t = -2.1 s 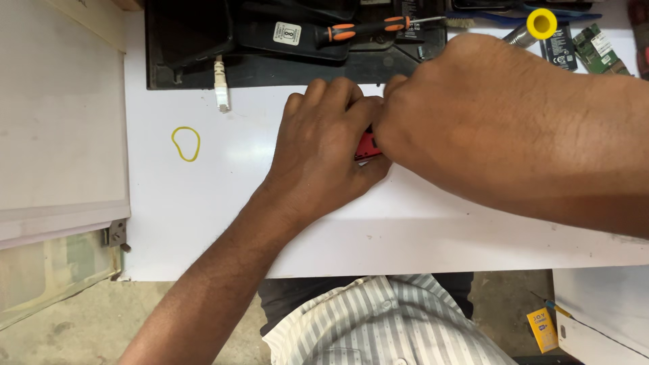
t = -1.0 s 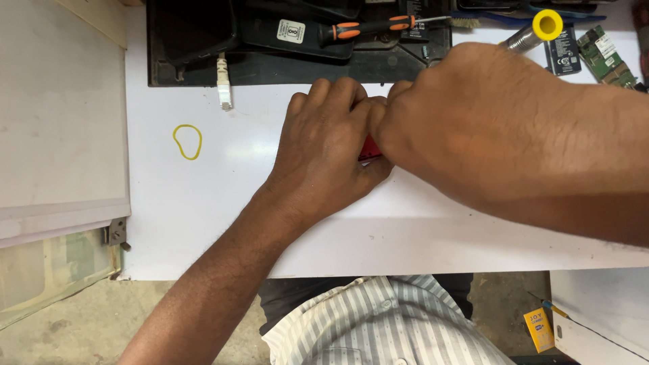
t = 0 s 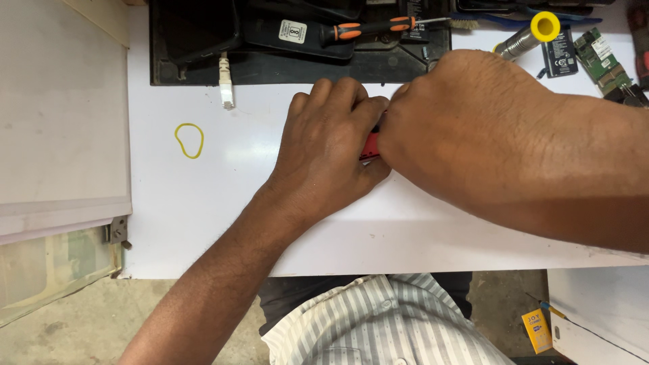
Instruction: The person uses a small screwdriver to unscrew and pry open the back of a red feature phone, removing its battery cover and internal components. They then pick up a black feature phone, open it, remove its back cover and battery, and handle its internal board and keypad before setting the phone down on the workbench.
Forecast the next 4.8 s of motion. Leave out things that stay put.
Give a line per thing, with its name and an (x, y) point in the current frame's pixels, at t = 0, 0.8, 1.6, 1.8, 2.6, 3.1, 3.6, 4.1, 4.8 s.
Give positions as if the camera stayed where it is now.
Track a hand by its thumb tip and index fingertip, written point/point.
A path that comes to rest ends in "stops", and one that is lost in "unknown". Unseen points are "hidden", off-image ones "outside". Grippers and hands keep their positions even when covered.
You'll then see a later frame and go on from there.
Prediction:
red feature phone: (371, 145) (374, 122) (352, 88) (360, 91) (321, 150) (326, 157) (318, 182) (331, 188) (373, 153)
left hand: (389, 160)/(388, 111) (387, 144)/(383, 94) (359, 112)/(354, 54) (374, 106)/(370, 54) (345, 161)/(339, 106) (339, 180)/(337, 121) (338, 198)/(332, 136) (342, 218)/(325, 138) (384, 176)/(378, 108)
right hand: (488, 157)/(480, 141) (499, 144)/(484, 128) (463, 101)/(454, 86) (463, 88)/(446, 58) (421, 158)/(401, 127) (447, 180)/(436, 166) (455, 223)/(439, 211) (476, 230)/(468, 211) (440, 120)/(439, 106)

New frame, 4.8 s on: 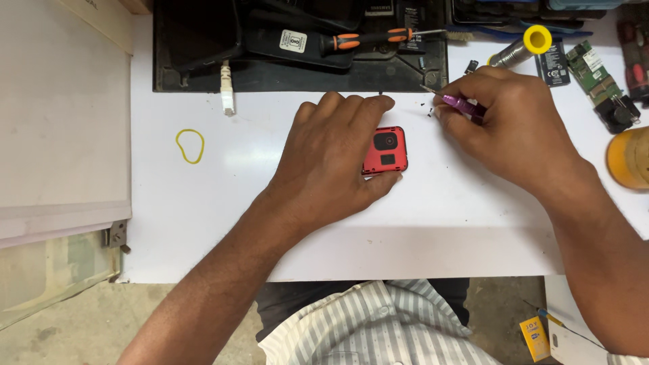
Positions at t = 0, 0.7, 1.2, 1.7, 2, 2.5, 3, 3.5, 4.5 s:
red feature phone: (381, 150) (389, 131) (398, 133) (418, 120) (426, 119) (432, 119) (431, 124) (424, 125) (434, 127)
purple precision screwdriver: (459, 104) (474, 86) (481, 91) (490, 81) (507, 79) (513, 80) (489, 99) (481, 100) (504, 64)
left hand: (393, 177)/(388, 100) (396, 148)/(375, 92) (402, 158)/(389, 118) (417, 145)/(411, 104) (426, 143)/(416, 105) (432, 142)/(423, 104) (430, 147)/(426, 105) (425, 149)/(419, 108) (433, 149)/(427, 111)
right hand: (453, 116)/(452, 101) (466, 96)/(465, 79) (468, 101)/(472, 87) (485, 90)/(492, 77) (498, 88)/(500, 74) (495, 93)/(504, 86) (468, 111)/(472, 106) (461, 115)/(467, 110) (511, 81)/(505, 65)

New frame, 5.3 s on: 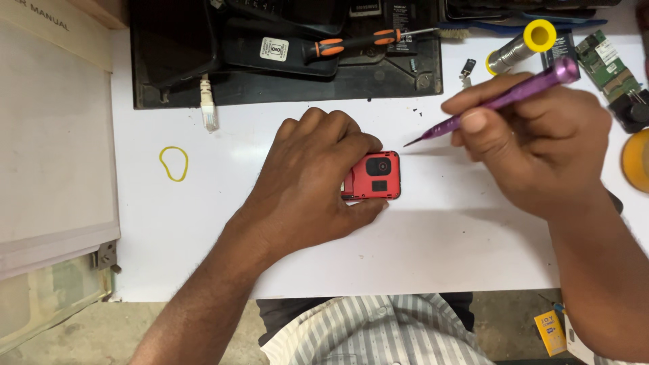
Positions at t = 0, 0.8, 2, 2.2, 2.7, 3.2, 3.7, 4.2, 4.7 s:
red feature phone: (365, 176) (366, 173) (362, 162) (351, 167) (348, 163) (349, 164) (346, 166) stops
purple precision screwdriver: (499, 100) (467, 118) (390, 145) hidden hidden hidden hidden hidden hidden
left hand: (377, 203)/(374, 158) (378, 200)/(376, 158) (379, 175)/(372, 139) (351, 180)/(349, 138) (340, 176)/(345, 142) (344, 181)/(336, 152) (342, 178)/(335, 153) (340, 177)/(347, 147) (337, 180)/(334, 154)
right hand: (468, 109)/(456, 105) (433, 133)/(432, 124) (416, 141)/(399, 124) (427, 142)/(435, 131) (412, 134)/(405, 125) (428, 135)/(440, 131) (419, 150)/(406, 144) (406, 134)/(398, 125) (439, 146)/(432, 141)

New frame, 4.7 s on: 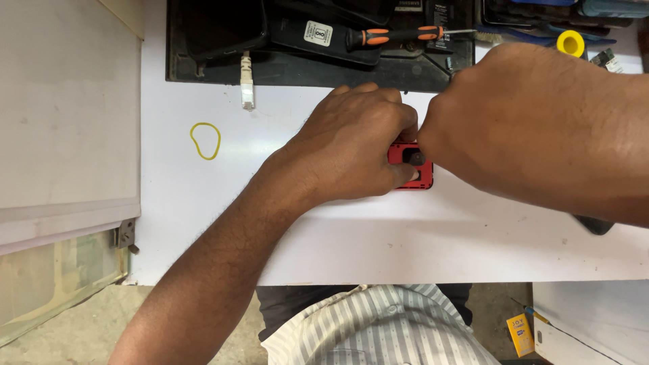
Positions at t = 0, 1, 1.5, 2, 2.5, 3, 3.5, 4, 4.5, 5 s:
red feature phone: (408, 162) (403, 164) (401, 170) (410, 173) (427, 145) (418, 165) (429, 173) (446, 164) stops
purple precision screwdriver: hidden hidden hidden (500, 100) (480, 115) (481, 105) (524, 175) (495, 200) (494, 215) (487, 215)
left hand: (400, 174)/(398, 150) (402, 177)/(394, 152) (397, 182)/(393, 157) (402, 189)/(396, 148) (423, 101)/(412, 96) (414, 118)/(398, 129) (417, 142)/(409, 142) (423, 190)/(446, 129) (429, 187)/(450, 131) (431, 190)/(448, 136)
right hand: (517, 148)/(510, 143) (519, 167)/(500, 158) (505, 176)/(488, 162) (494, 112)/(497, 87) (457, 121)/(456, 107) (466, 112)/(469, 102) (489, 176)/(488, 174) (457, 190)/(457, 186) (451, 190)/(453, 180) (448, 193)/(449, 178)

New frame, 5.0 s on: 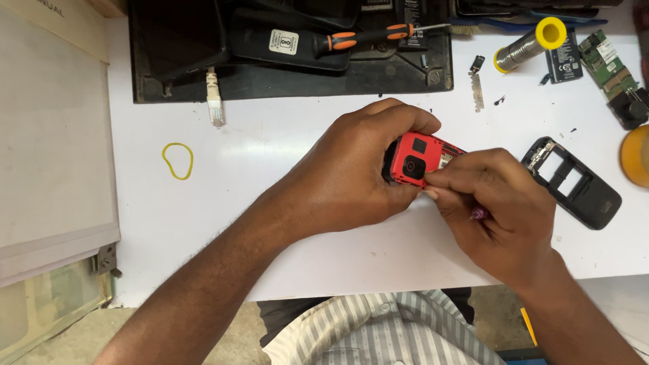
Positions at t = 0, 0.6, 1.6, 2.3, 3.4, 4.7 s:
red feature phone: (431, 161) (437, 161) (434, 156) (427, 154) (424, 163) (395, 162)
purple precision screwdriver: (478, 213) (516, 140) (500, 171) (488, 165) (472, 169) hidden
left hand: (416, 189)/(431, 131) (402, 183)/(421, 130) (402, 181)/(423, 125) (404, 179)/(423, 127) (440, 189)/(439, 168) (395, 181)/(409, 135)
right hand: (436, 190)/(436, 175) (518, 166)/(534, 138) (461, 173)/(475, 166) (450, 170)/(454, 160) (477, 187)/(468, 156) (489, 182)/(480, 163)

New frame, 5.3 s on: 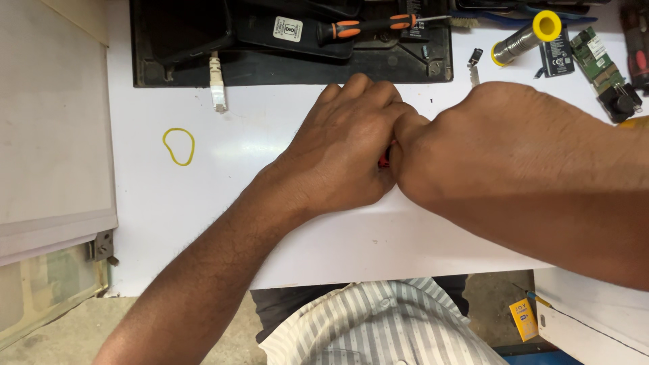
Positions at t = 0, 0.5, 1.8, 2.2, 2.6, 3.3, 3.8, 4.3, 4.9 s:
red feature phone: (385, 159) (395, 149) (389, 151) (404, 143) (391, 145) (392, 144) (398, 142) (396, 143) (427, 151)
left hand: (389, 160)/(411, 132) (392, 166)/(410, 126) (395, 159)/(413, 93) (397, 163)/(413, 94) (398, 155)/(414, 97) (402, 152)/(415, 88) (394, 166)/(411, 88) (391, 168)/(414, 89) (399, 180)/(416, 97)
right hand: (497, 168)/(474, 155) (504, 174)/(501, 169) (485, 179)/(477, 168) (506, 187)/(495, 180) (488, 179)/(484, 174) (494, 184)/(481, 174) (501, 197)/(485, 187) (489, 195)/(478, 188) (502, 143)/(489, 87)

